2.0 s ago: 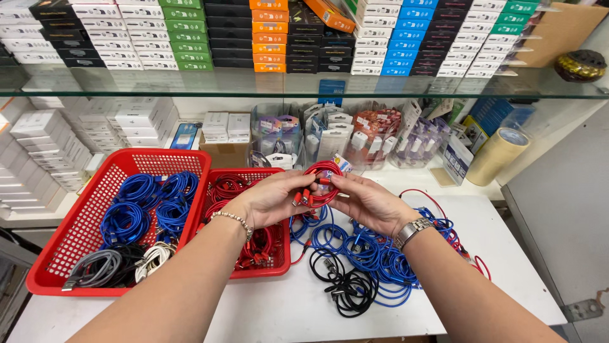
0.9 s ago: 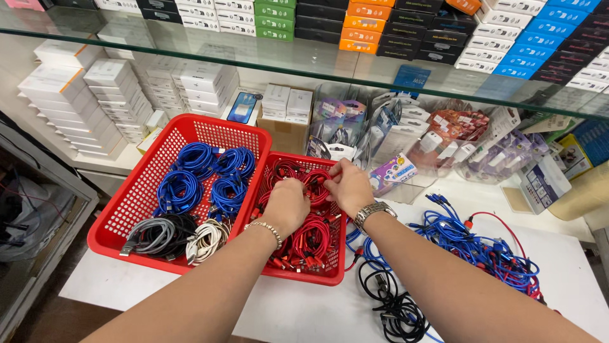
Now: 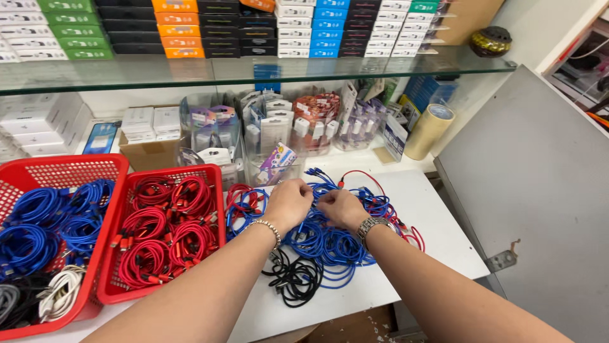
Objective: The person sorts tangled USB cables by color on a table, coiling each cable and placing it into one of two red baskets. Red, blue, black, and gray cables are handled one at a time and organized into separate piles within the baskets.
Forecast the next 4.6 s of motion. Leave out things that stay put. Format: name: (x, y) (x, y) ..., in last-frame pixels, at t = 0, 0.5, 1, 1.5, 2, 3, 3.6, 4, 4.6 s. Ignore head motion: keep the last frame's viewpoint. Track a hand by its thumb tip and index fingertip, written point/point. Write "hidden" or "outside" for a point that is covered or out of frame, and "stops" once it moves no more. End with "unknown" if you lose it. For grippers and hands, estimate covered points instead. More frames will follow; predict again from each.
blue USB cable: hidden (329, 213) (321, 205) (314, 170) (331, 168) (355, 161) (285, 194) (286, 150) (303, 144)
left hand: (309, 193)/(308, 193) (309, 213)/(311, 214) (307, 212)/(305, 214) (298, 164)/(288, 152) (328, 196)/(319, 185) (249, 165)/(259, 155) (300, 136)/(314, 149) (245, 125)/(260, 145) (197, 127)/(220, 139)
right hand: (319, 205)/(320, 202) (329, 235)/(333, 229) (337, 187)/(334, 191) (350, 137)/(341, 145) (332, 122)/(325, 127) (419, 109)/(407, 104) (325, 140)/(318, 129) (314, 173)/(320, 174) (376, 180)/(381, 163)

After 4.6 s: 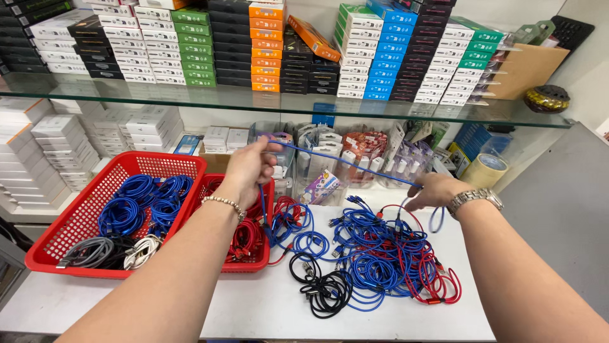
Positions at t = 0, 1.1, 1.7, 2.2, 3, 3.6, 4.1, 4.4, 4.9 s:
blue USB cable: (343, 163) (316, 172) (304, 166) (289, 172) (315, 179) (304, 166) (297, 186) (307, 190) (300, 162)
left hand: (264, 138)/(279, 149) (311, 170)/(315, 188) (293, 150)/(306, 157) (282, 133)/(294, 137) (309, 180)/(314, 194) (286, 131)/(302, 130) (298, 181)/(295, 186) (272, 204)/(269, 196) (235, 176)/(230, 183)
right hand: (404, 205)/(411, 191) (335, 178)/(329, 171) (353, 164)/(345, 165) (302, 208)/(297, 214) (352, 153)/(344, 158) (314, 188)/(302, 194) (309, 197)/(311, 200) (355, 187)/(360, 190) (372, 174)/(377, 185)

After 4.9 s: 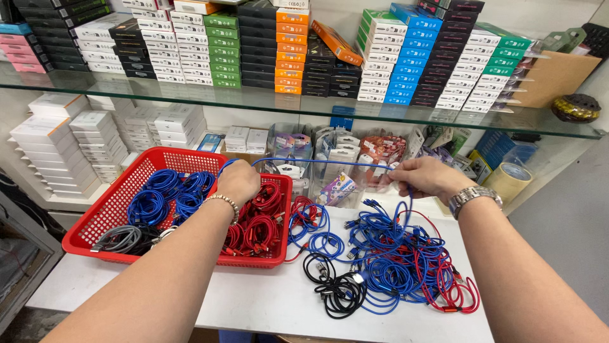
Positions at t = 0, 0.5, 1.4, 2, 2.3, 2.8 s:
blue USB cable: (319, 162) (314, 163) (308, 167) (304, 180) (310, 180) (296, 167)
left hand: (255, 173)/(250, 180) (227, 170)/(220, 172) (274, 163)/(276, 180) (300, 165)/(301, 174) (305, 159)/(306, 171) (283, 132)/(295, 131)
right hand: (390, 176)/(395, 187) (403, 184)/(414, 192) (368, 167)/(361, 175) (329, 182)/(318, 184) (328, 161)/(324, 166) (311, 185)/(300, 190)

